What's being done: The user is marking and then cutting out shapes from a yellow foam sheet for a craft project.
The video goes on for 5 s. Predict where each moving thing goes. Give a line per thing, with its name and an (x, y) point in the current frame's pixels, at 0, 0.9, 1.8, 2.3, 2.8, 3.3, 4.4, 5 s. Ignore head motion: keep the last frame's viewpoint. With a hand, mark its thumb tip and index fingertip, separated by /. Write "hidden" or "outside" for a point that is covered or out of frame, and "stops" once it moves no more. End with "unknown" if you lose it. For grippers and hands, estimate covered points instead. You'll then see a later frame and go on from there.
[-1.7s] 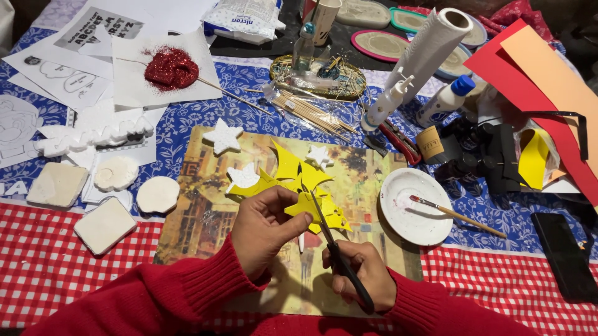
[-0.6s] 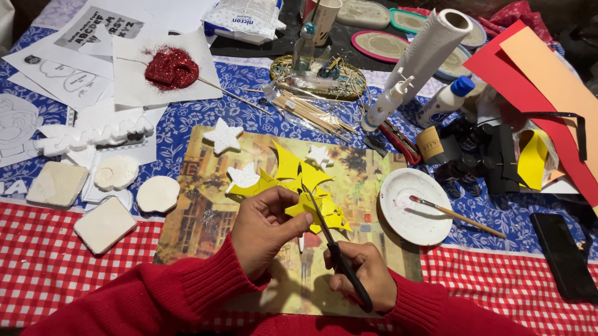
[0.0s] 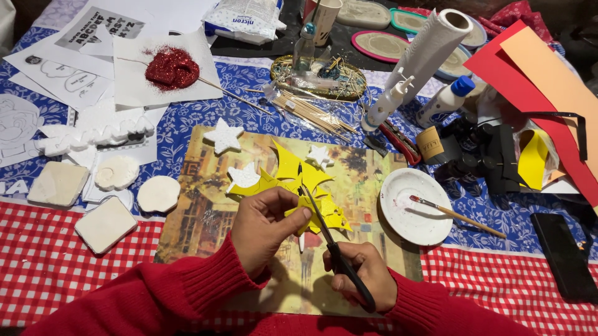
yellow foam star: (305, 211) (315, 215) (313, 215) (315, 218) (317, 220) (319, 220) (310, 220) (312, 223)
left hand: (306, 212)/(303, 208) (308, 217)/(307, 214) (309, 218)/(309, 215) (309, 219)/(310, 216) (312, 221)/(313, 218) (314, 222)/(314, 222) (310, 224)/(311, 215) (313, 228)/(311, 218)

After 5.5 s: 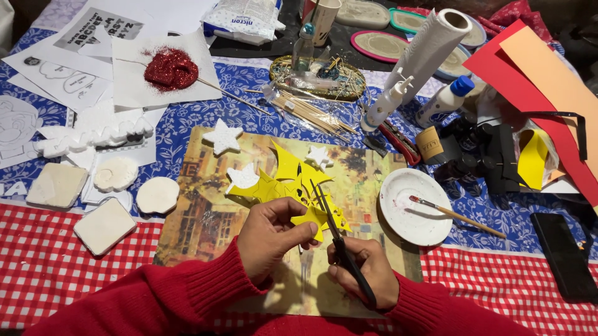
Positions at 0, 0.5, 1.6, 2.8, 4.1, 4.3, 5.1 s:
yellow foam star: (311, 221) (304, 207) (306, 206) (307, 213) stops
left hand: (311, 226)/(309, 216) (305, 214)/(301, 205) (307, 212)/(301, 204) (306, 213)/(304, 209) (307, 216)/(305, 213) (308, 216)/(305, 213) (307, 216)/(302, 209)
right hand: (331, 270)/(334, 263) (331, 274)/(332, 267) (330, 273)/(331, 267) (332, 277)/(332, 276) stops

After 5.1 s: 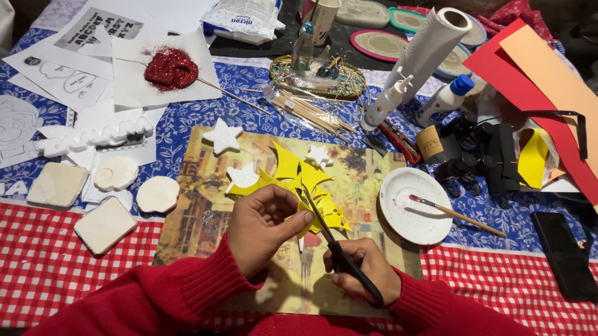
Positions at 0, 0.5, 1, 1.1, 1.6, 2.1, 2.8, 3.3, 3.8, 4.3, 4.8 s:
black-handled scissors: (335, 246) (335, 246) (336, 247) (336, 246) (336, 250) (337, 250) (337, 246) (348, 235) (364, 206) (333, 240) (333, 238)
yellow foam star: (306, 215) (306, 215) (309, 218) (310, 218) (318, 227) (319, 226) (318, 221) (310, 211) (313, 196) (307, 196) (311, 202)
left hand: (307, 216)/(302, 209) (308, 216)/(300, 208) (309, 217)/(303, 210) (309, 217)/(304, 211) (313, 224)/(310, 219) (313, 225)/(311, 218) (311, 221)/(309, 213) (306, 212)/(304, 204) (308, 204)/(304, 185) (305, 204)/(296, 188) (310, 210)/(302, 194)
right hand: (336, 279)/(334, 273) (336, 279)/(336, 273) (334, 279)/(335, 274) (333, 279)/(333, 274) (327, 277)/(327, 274) (328, 273)/(326, 270) (329, 270)/(330, 268) (336, 255)/(336, 254) (347, 223)/(347, 220) (336, 270)/(322, 254) (336, 267)/(322, 251)

